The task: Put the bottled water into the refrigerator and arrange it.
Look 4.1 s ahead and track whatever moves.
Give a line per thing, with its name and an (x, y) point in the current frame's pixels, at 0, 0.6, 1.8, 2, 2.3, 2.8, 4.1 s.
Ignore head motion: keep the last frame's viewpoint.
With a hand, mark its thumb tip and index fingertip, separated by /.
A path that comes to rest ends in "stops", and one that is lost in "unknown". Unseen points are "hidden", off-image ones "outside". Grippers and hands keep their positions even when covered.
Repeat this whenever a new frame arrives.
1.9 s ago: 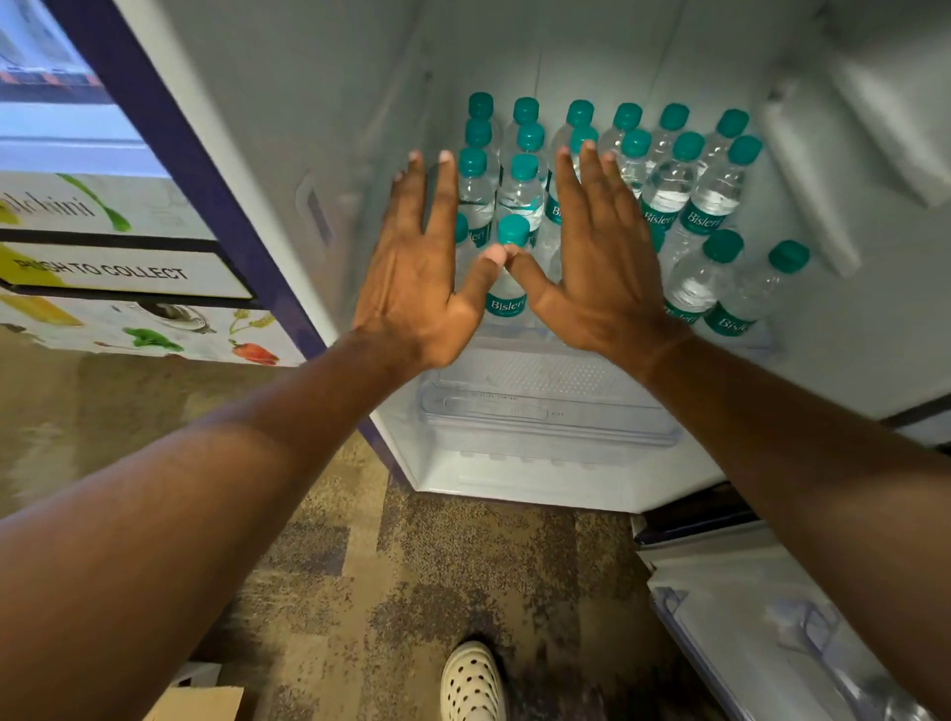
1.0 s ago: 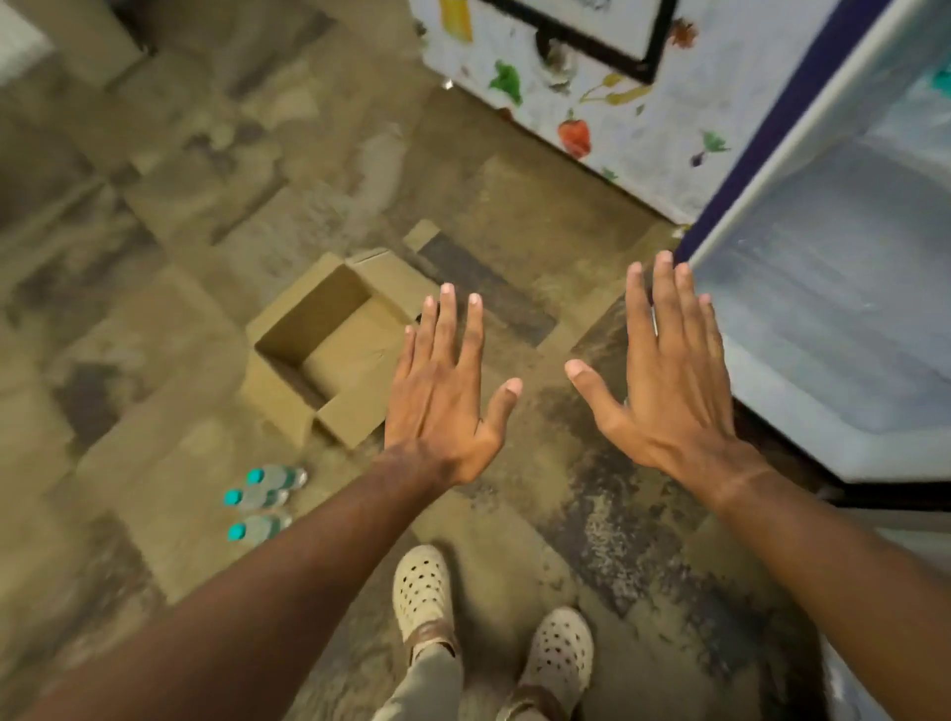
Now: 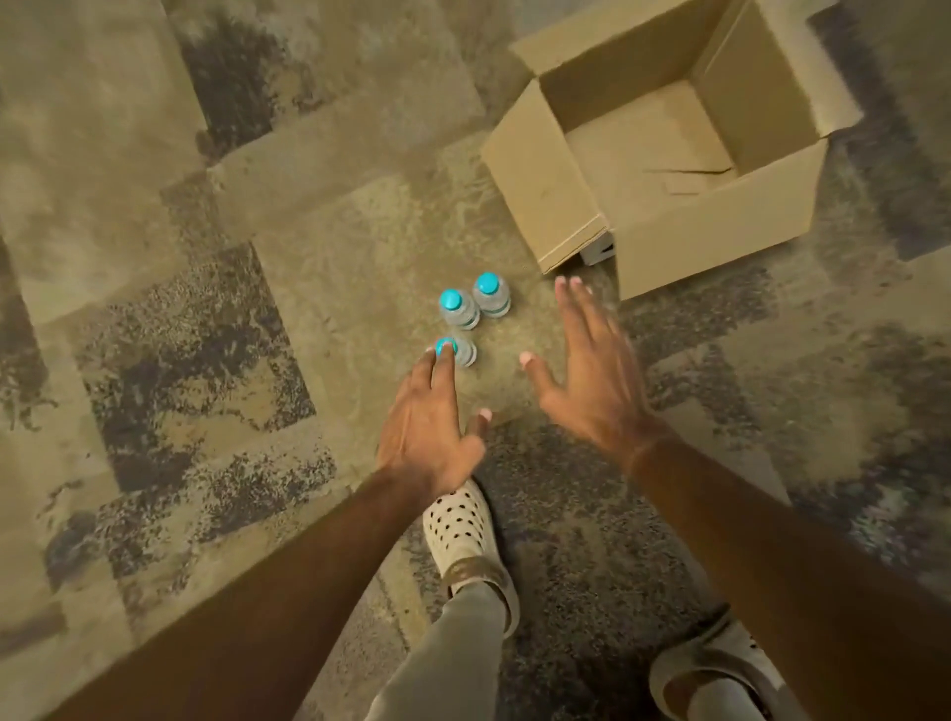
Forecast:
small water bottle with teal cap: (458, 351) (455, 348) (707, 302) outside outside hidden hidden
small water bottle with teal cap: (492, 294) (489, 294) (787, 277) outside outside hidden hidden
left hand: (486, 403)/(441, 335) (449, 357)/(449, 332) (731, 290)/(729, 238) outside unknown
right hand: (525, 350)/(565, 274) (479, 294)/(481, 261) (851, 268)/(886, 223) outside unknown

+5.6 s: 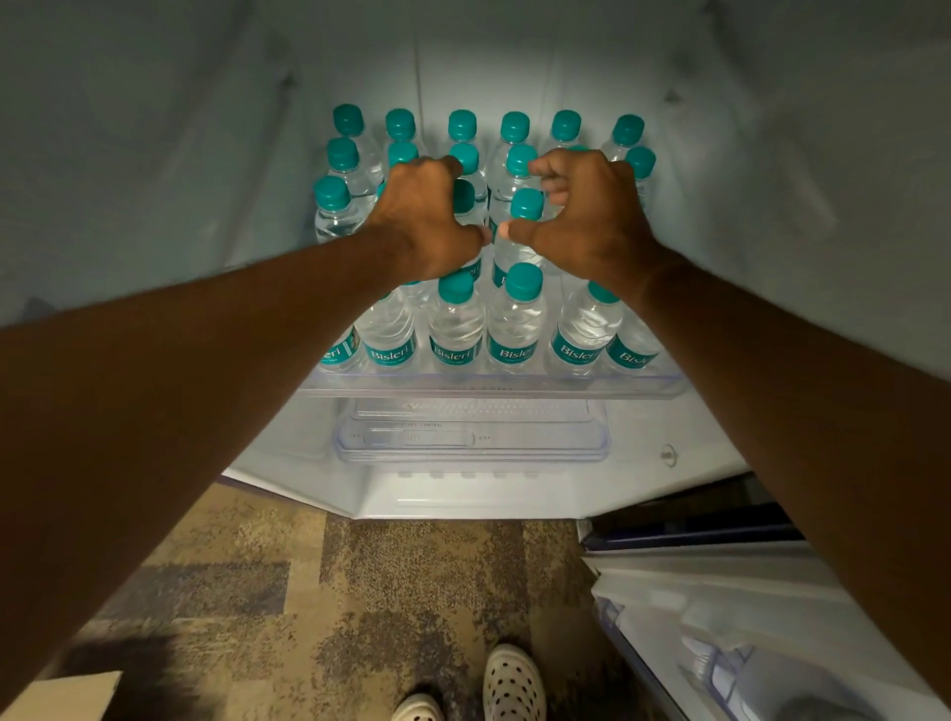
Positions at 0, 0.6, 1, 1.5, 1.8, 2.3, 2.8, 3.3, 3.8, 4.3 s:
left hand: (492, 218)/(463, 163) (474, 287)/(407, 161) (422, 453)/(342, 321) outside outside outside outside outside outside outside
right hand: (495, 216)/(533, 159) (486, 257)/(554, 157) (426, 405)/(498, 291) outside/(315, 633) outside outside outside outside outside outside

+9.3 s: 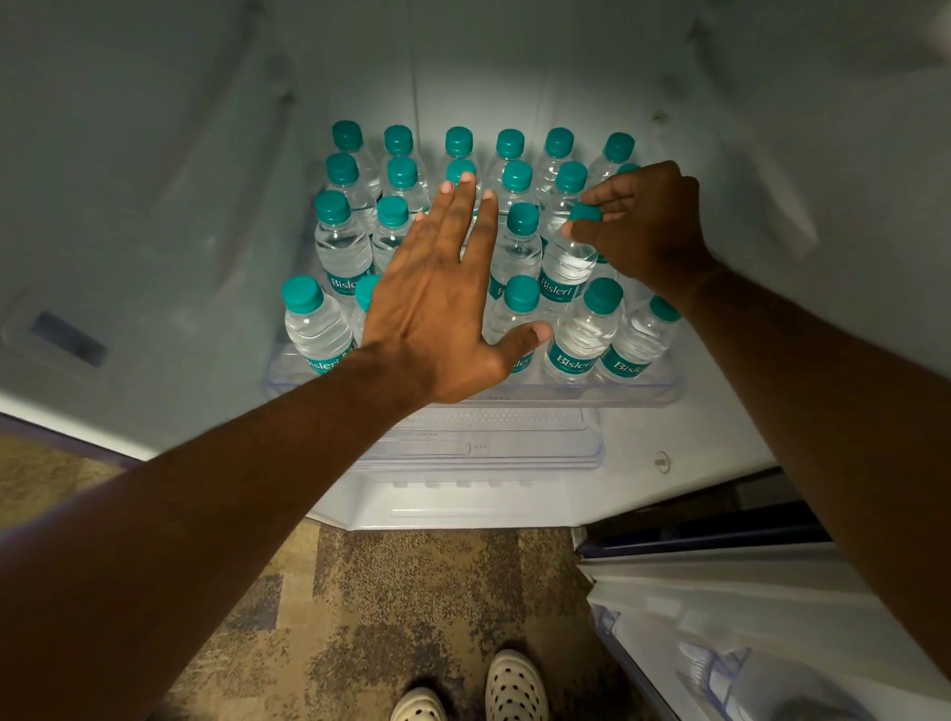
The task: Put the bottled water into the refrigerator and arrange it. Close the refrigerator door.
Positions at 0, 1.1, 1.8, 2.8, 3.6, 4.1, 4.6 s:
left hand: (545, 312)/(492, 183) (492, 332)/(428, 188) unknown
right hand: (563, 212)/(587, 189) (505, 303)/(602, 183) unknown

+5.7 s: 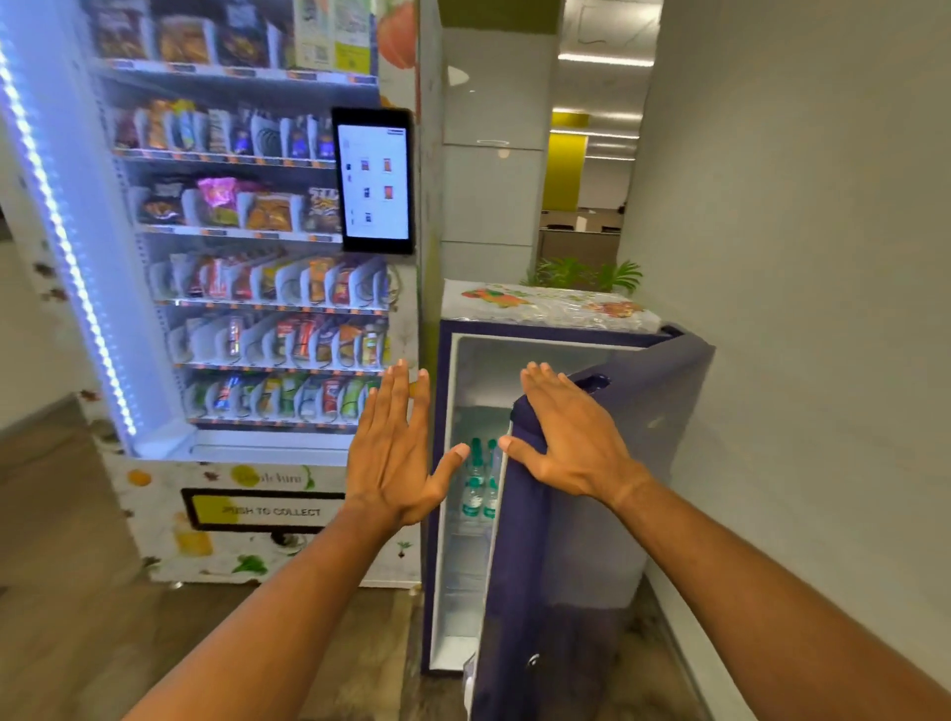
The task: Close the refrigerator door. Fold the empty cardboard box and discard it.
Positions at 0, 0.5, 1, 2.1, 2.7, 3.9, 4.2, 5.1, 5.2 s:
purple refrigerator door: (587, 528) (564, 459) (552, 422) outside stops
left hand: (463, 439)/(419, 369) (433, 387)/(400, 340) (418, 362)/(390, 324) (354, 422)/(318, 383) (203, 614)/(128, 586) outside outside outside outside
right hand: (501, 437)/(526, 366) (433, 370)/(461, 334) (420, 340)/(449, 307) (368, 422)/(387, 374) (235, 608)/(244, 533) outside outside outside outside

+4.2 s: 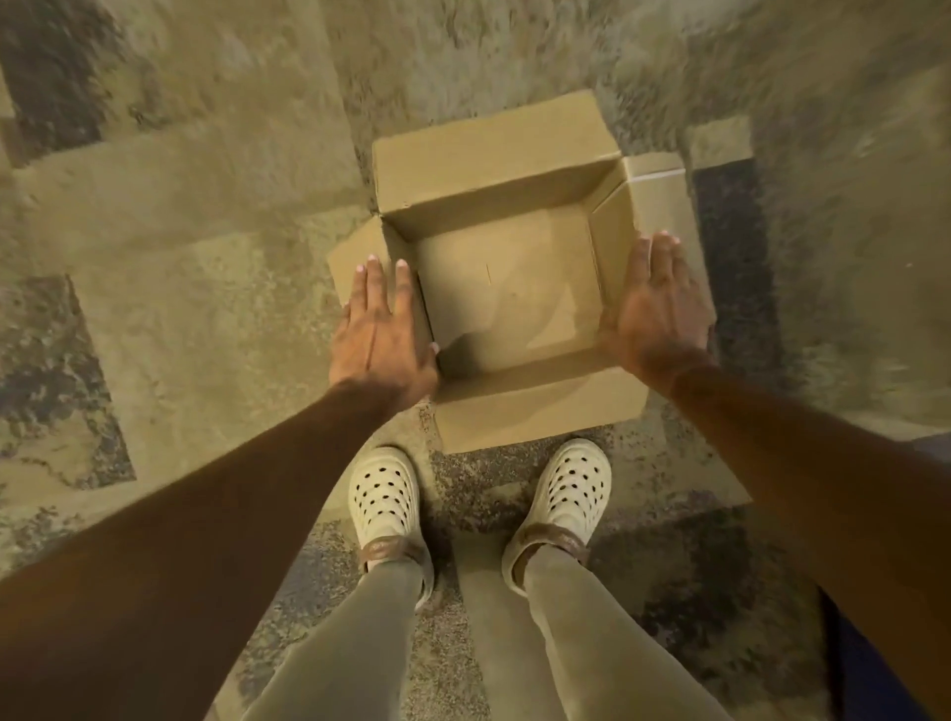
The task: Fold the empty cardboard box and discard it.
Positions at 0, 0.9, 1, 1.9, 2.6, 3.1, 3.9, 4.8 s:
brown cardboard box: (513, 282) (512, 289) (508, 287) (673, 330) (873, 307) outside outside outside
left hand: (434, 339)/(394, 256) (393, 310)/(383, 268) (382, 307)/(383, 285) unknown
right hand: (613, 302)/(651, 232) (651, 289)/(664, 229) (664, 289)/(677, 227) unknown

